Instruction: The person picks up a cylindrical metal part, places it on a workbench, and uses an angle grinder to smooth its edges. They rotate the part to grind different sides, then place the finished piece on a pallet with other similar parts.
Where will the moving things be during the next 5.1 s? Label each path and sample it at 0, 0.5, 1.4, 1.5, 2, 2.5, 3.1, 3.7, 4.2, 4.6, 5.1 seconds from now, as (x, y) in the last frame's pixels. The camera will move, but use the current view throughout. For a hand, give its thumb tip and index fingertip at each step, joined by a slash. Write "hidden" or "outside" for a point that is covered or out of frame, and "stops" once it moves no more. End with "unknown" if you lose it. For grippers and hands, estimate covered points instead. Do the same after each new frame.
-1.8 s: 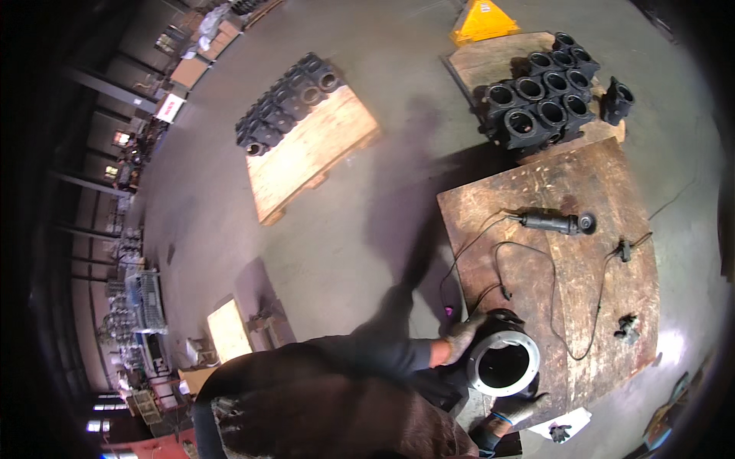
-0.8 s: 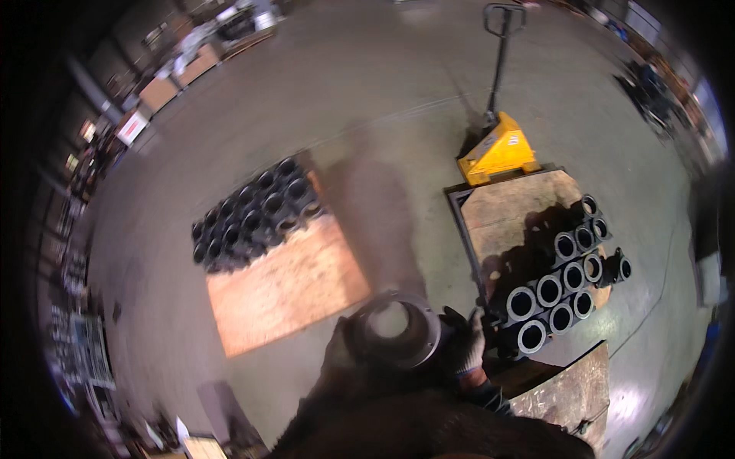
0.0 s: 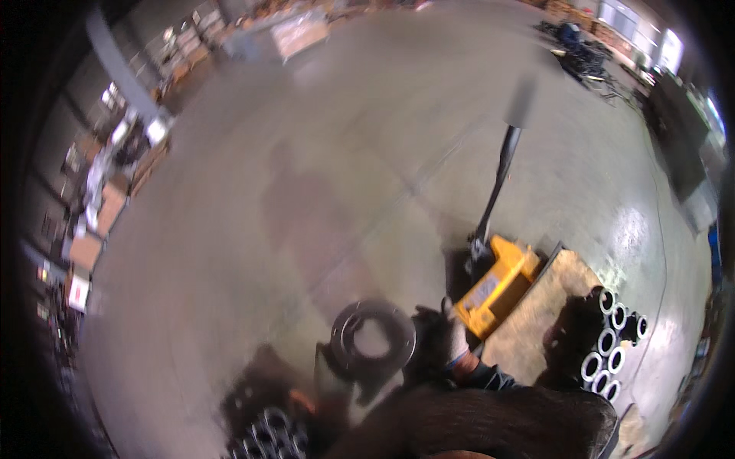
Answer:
black flanged metal housing: (373, 341) (354, 143) (448, 35) (459, 31) (484, 20) (503, 16) (514, 12) (524, 9) (532, 9) (536, 8) (542, 12)
left hand: (322, 342)/(344, 331) (323, 148)/(333, 150) (431, 29)/(439, 31) (447, 24)/(453, 26) (474, 17)/(479, 18) (494, 13)/(498, 14) (506, 10)/(509, 10) (519, 7)/(522, 7) (527, 7)/(529, 8) (532, 6)/(533, 7) (537, 10)/(539, 11)
right hand: (433, 307)/(411, 308) (395, 120)/(382, 133) (475, 36)/(465, 42) (484, 34)/(476, 39) (504, 21)/(498, 25) (519, 18)/(514, 21) (527, 14)/(523, 16) (534, 13)/(532, 15) (541, 12)/(538, 13) (544, 11)/(542, 12) (550, 14)/(547, 15)

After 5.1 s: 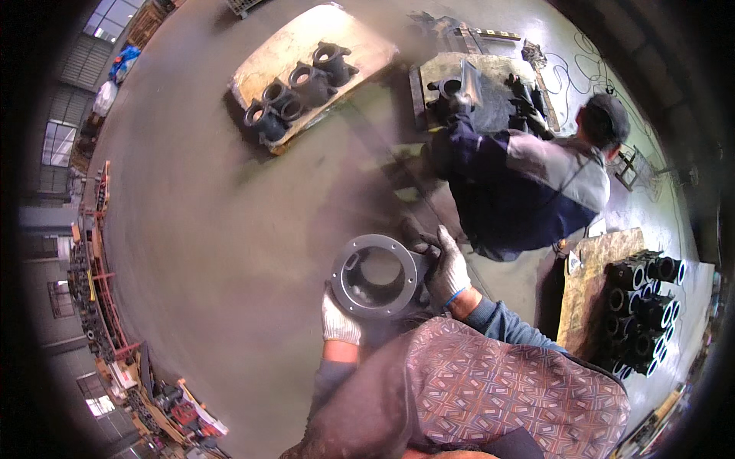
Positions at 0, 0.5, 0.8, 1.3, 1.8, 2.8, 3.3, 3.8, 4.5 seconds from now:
black flanged metal housing: (377, 277) (344, 124) (350, 82) (391, 63) (415, 70) (420, 62) (420, 60) (420, 60) hidden
left hand: (330, 283)/(347, 272) (309, 120)/(327, 118) (317, 76)/(331, 80) (370, 61)/(381, 62) (402, 68)/(409, 67) (384, 78)/(388, 89) (379, 68)/(382, 77) (380, 71)/(383, 78) (356, 57)/(357, 65)
right hand: (443, 230)/(418, 233) (411, 95)/(393, 101) (411, 68)/(396, 73) (442, 53)/(427, 58) (457, 61)/(444, 68) (433, 67)/(442, 69) (432, 68)/(442, 67) (432, 62)/(440, 64) (356, 192)/(365, 198)

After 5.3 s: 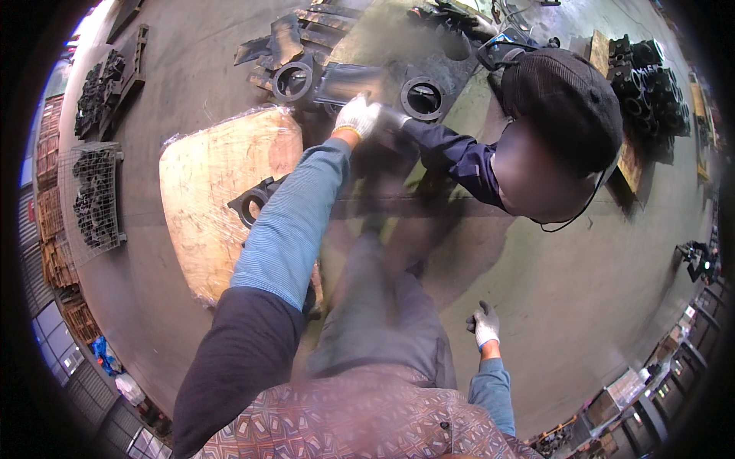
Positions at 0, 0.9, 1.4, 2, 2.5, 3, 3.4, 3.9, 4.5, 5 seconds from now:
left hand: (379, 105)/(366, 96) (415, 312)/(412, 305) (573, 191)/(572, 185) (613, 237)/(608, 234) (681, 208)/(677, 204) (665, 250)/(662, 251) (694, 202)/(691, 201) (692, 213)/(691, 213) (707, 212)/(706, 211) (698, 222)/(698, 221)
right hand: (476, 312)/(479, 302) (548, 322)/(550, 317) (554, 338)/(548, 338) (640, 282)/(638, 281) (656, 273)/(653, 275) (685, 248)/(683, 250) (677, 258)/(676, 260) (684, 251)/(684, 251) (687, 249)/(687, 249) (697, 255)/(697, 255)

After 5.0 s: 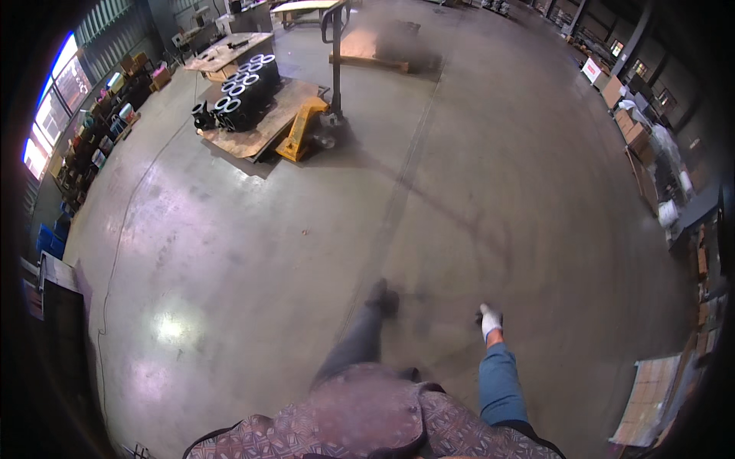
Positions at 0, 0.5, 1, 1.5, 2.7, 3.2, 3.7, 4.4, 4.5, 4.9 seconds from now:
left hand: (309, 398)/(306, 399) (339, 154)/(340, 159) (389, 214)/(386, 219) (349, 90)/(350, 96) (289, 55)/(292, 58) (288, 54)/(291, 55) (273, 48)/(273, 51) (257, 82)/(259, 85) stops
right hand: (482, 306)/(479, 311) (469, 281)/(467, 288) (464, 94)/(463, 99) (394, 76)/(398, 76) (341, 39)/(342, 40) (279, 33)/(280, 36) (272, 46)/(274, 48) (265, 89)/(267, 93) stops

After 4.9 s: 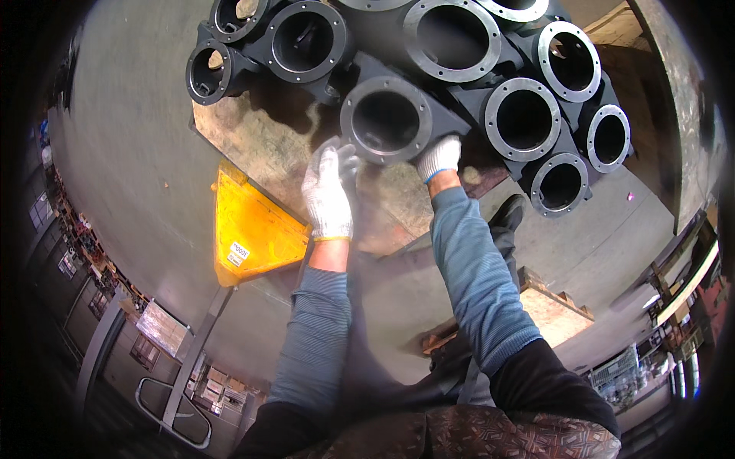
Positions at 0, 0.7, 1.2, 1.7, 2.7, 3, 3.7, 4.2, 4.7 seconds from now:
black flanged metal housing: (388, 119) (421, 184) (443, 251) (591, 394) hidden hidden hidden hidden hidden
left hand: (326, 150)/(335, 139) (383, 117)/(383, 114) (394, 164)/(413, 179) (622, 346)/(607, 347) unknown
right hand: (414, 139)/(422, 130) (442, 193)/(438, 187) (440, 235)/(433, 228) (573, 352)/(570, 343) unknown

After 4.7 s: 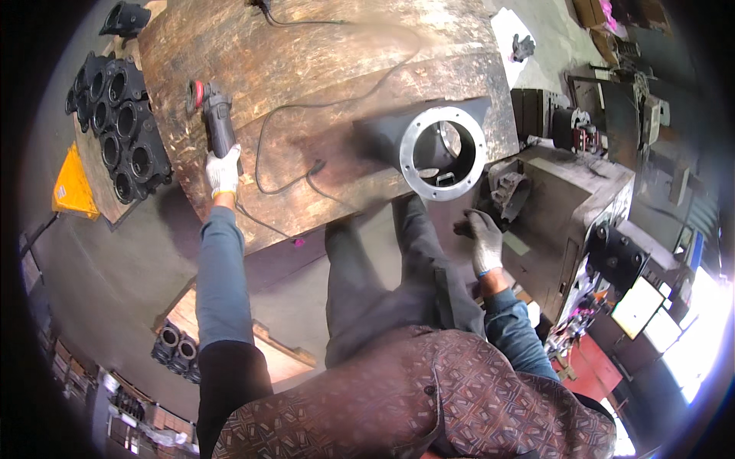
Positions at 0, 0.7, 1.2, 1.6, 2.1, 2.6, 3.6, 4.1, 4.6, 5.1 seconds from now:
angle grinder with red disc: (217, 119) (493, 260) (505, 267) (487, 258) (474, 216) (475, 223) (458, 176) (464, 157) (445, 147) (423, 155)
left hand: (240, 144)/(227, 150) (469, 315)/(444, 280) (477, 315)/(461, 284) (441, 323)/(445, 278) (438, 289)/(428, 243) (429, 300)/(414, 252) (419, 267)/(408, 233) (438, 254)/(420, 217) (423, 244)/(415, 220) (412, 251)/(394, 225)
right hand: (473, 213)/(464, 210) (498, 275)/(477, 240) (520, 251)/(495, 246) (466, 262)/(479, 245) (454, 220)/(472, 221) (457, 243)/(474, 237) (452, 208)/(472, 193) (444, 183)/(472, 169) (435, 175)/(464, 158) (413, 199)/(439, 181)

